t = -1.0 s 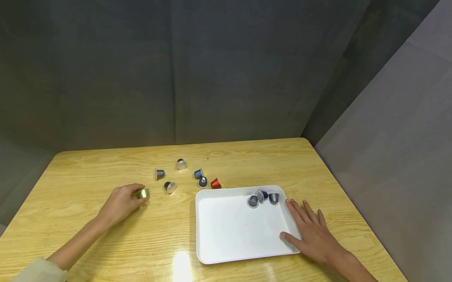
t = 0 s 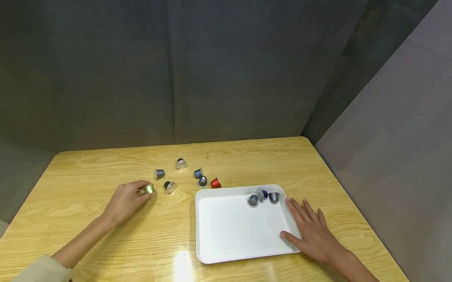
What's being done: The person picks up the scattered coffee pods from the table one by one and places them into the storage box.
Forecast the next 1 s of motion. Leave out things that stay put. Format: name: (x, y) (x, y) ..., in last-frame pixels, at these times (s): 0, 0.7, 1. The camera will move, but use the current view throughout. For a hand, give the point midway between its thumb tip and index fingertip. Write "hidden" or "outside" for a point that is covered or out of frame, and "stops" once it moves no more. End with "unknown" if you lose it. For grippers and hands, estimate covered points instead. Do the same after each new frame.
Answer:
light green coffee pod: (148, 189) (175, 185) (185, 183)
left hand: (160, 188) (186, 187) (195, 183)

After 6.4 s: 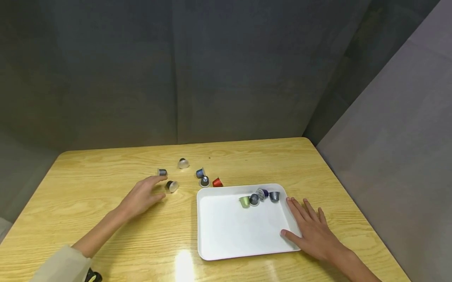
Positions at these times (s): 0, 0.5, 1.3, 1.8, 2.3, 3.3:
gray coffee pod: (172, 186) (172, 186) (172, 185) (178, 181) (187, 179) (212, 189)
left hand: (175, 185) (178, 185) (181, 185) (188, 181) (197, 180) (220, 190)

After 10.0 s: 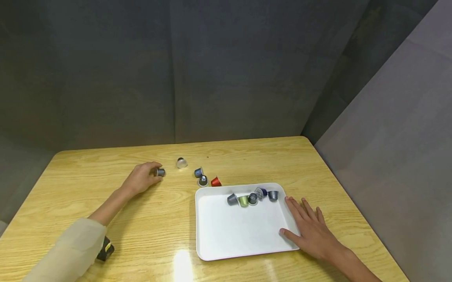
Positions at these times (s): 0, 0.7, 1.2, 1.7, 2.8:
gray coffee pod: (160, 172) (165, 171) (178, 172) (191, 179) hidden
left hand: (170, 171) (175, 171) (188, 173) (201, 180) unknown

